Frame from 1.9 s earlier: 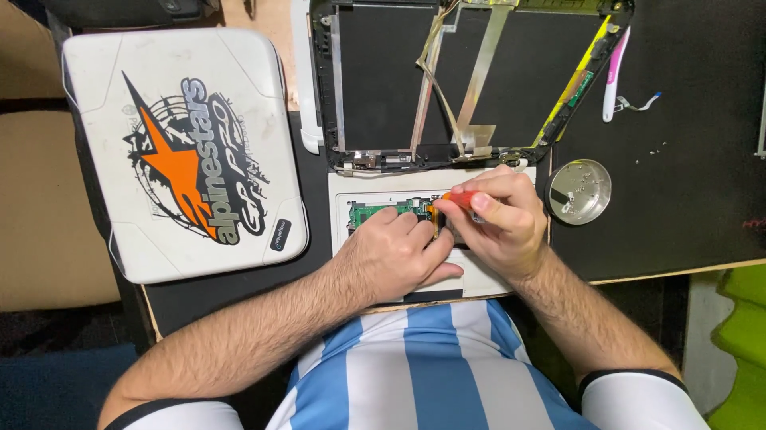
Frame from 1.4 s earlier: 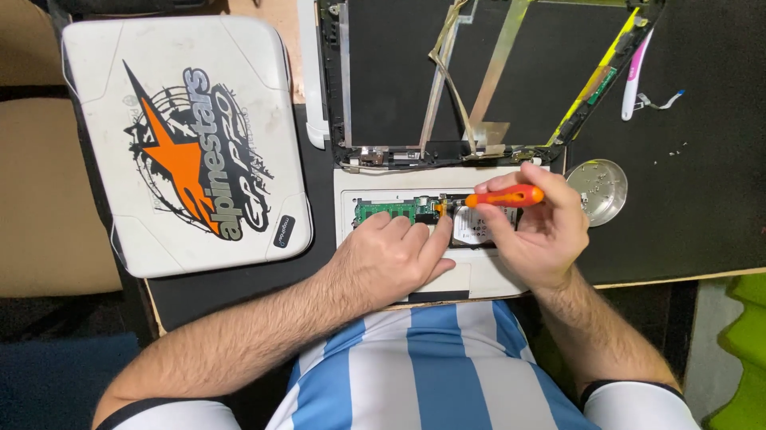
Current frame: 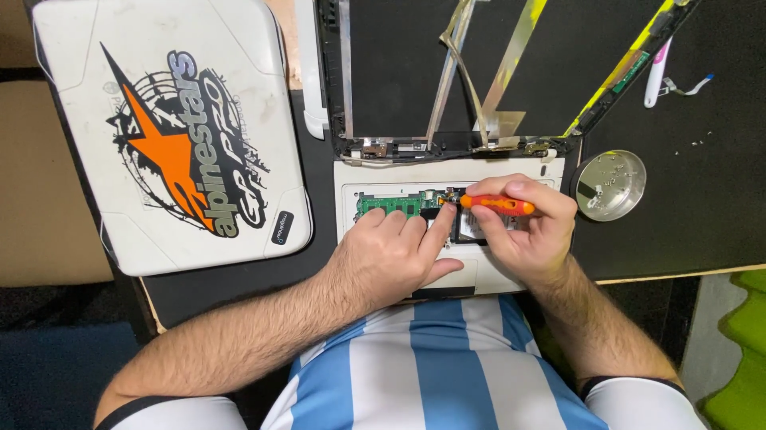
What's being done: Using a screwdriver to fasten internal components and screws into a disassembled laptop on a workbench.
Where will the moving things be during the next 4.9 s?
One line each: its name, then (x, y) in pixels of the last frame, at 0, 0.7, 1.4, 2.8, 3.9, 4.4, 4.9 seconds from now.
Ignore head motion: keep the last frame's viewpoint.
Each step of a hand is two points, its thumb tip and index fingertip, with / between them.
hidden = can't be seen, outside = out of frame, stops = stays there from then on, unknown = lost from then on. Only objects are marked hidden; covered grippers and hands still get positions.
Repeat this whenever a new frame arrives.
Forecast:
red and orange screwdriver: (491, 204) (493, 205) (486, 211) (506, 216) (629, 255) (580, 247) (626, 250)
left hand: (459, 259)/(448, 209) (460, 258)/(450, 206) (458, 258)/(446, 208) (457, 259)/(453, 219) (440, 227)/(430, 229) (370, 256)/(349, 277) (397, 304)/(365, 280)
right hand: (472, 207)/(509, 187) (476, 205)/(512, 189) (468, 215)/(499, 196) (492, 220)/(531, 204) (615, 254)/(665, 227) (561, 248)/(600, 232) (622, 249)/(643, 237)

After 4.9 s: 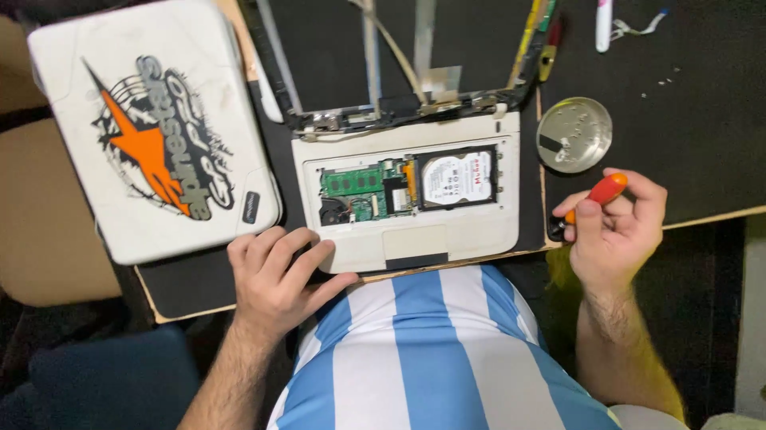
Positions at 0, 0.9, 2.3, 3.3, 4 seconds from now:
red and orange screwdriver: (595, 198) (623, 136) (526, 199) (491, 227) (553, 140)
left hand: (361, 272)/(326, 250) (372, 249)/(351, 242) (455, 205)/(451, 197) (455, 208)/(449, 203) (461, 211)/(449, 202)
right hand: (588, 196)/(611, 182) (604, 136)/(642, 121) (511, 205)/(546, 180) (464, 235)/(495, 230) (534, 144)/(598, 134)

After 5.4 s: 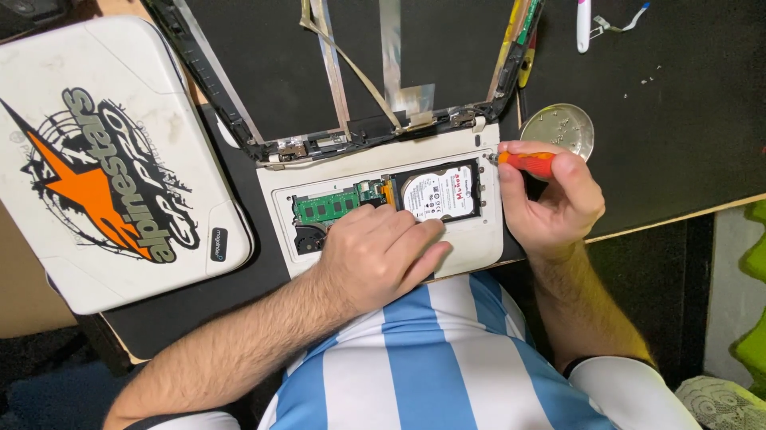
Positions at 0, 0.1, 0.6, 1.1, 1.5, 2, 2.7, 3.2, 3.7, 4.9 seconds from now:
red and orange screwdriver: (527, 161) (527, 161) (523, 164) (522, 150) (510, 153) (515, 156) (514, 157) (509, 157) (518, 155) (511, 158)
left hand: (446, 243)/(439, 227) (445, 244)/(438, 227) (445, 244)/(437, 229) (444, 246)/(437, 232) (443, 248)/(436, 233) (443, 248)/(434, 237) (444, 247)/(432, 239) stops
right hand: (498, 163)/(562, 157) (500, 164)/(559, 157) (499, 158)/(552, 160) (500, 155)/(546, 142) (494, 153)/(522, 147) (497, 149)/(540, 149) (487, 156)/(530, 157) (490, 154)/(519, 154) (495, 151)/(540, 150) (489, 151)/(526, 154)

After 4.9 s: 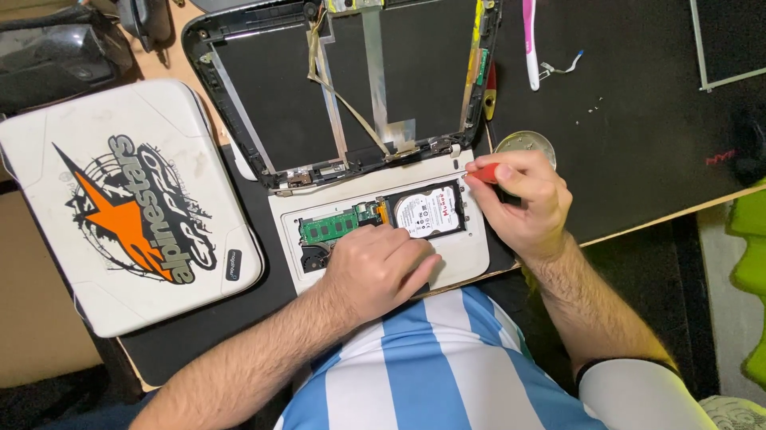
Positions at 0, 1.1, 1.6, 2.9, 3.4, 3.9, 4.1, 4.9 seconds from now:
red and orange screwdriver: (483, 173) (491, 171) (606, 157) (606, 157) (609, 149) (564, 163) (511, 187) (481, 211)
left hand: (435, 257)/(423, 255) (434, 258)/(424, 257) (437, 255)/(429, 254) (439, 255)/(430, 252) (439, 256)/(431, 253) (435, 252)/(430, 248) (437, 251)/(425, 232) (425, 239)/(421, 240)
right hand: (466, 170)/(494, 168) (471, 175)/(504, 162) (586, 159)/(663, 142) (588, 159)/(654, 137) (591, 150)/(658, 120) (548, 169)/(609, 130) (499, 199)/(549, 153) (463, 226)/(515, 186)

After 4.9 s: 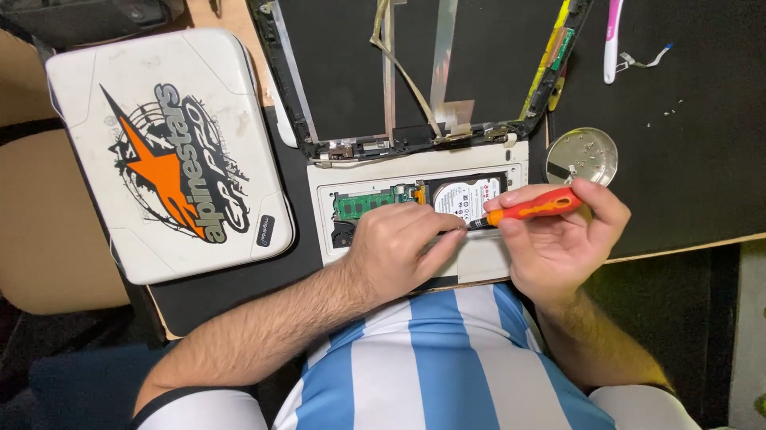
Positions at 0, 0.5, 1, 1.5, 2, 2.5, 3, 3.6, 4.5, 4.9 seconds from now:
red and orange screwdriver: (529, 208) (515, 226) (594, 222) (559, 246) (536, 250) (465, 249) (452, 246) (440, 249) (441, 250) (442, 256)
left hand: (461, 230)/(457, 230) (459, 229)/(458, 227) (460, 232)/(461, 217) (461, 234)/(458, 233) (377, 221)/(378, 237) (405, 270)/(404, 261) (411, 269)/(404, 259) (406, 271)/(400, 260) (403, 305)/(388, 271) (402, 299)/(386, 271)
right hand: (505, 221)/(574, 185) (490, 235)/(559, 214) (562, 227)/(666, 217) (532, 244)/(595, 253) (511, 251)/(582, 255) (450, 252)/(495, 256) (439, 252)/(471, 254) (431, 250)/(444, 260) (432, 253)/(440, 259) (432, 253)/(438, 266)

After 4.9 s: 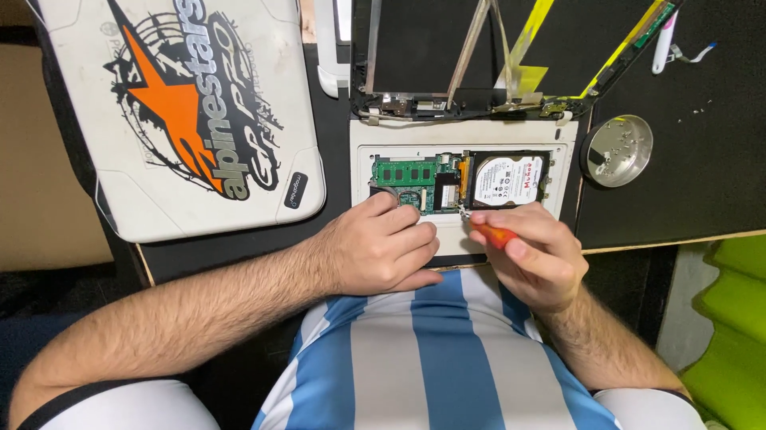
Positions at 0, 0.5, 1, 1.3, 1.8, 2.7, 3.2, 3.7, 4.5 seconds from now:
right hand: (475, 230)/(497, 243) (476, 235)/(506, 249) (471, 232)/(498, 241) (479, 234)/(503, 243) (480, 229)/(513, 236) (482, 231)/(518, 239) (479, 228)/(511, 236) (479, 234)/(503, 246) (483, 230)/(518, 240)

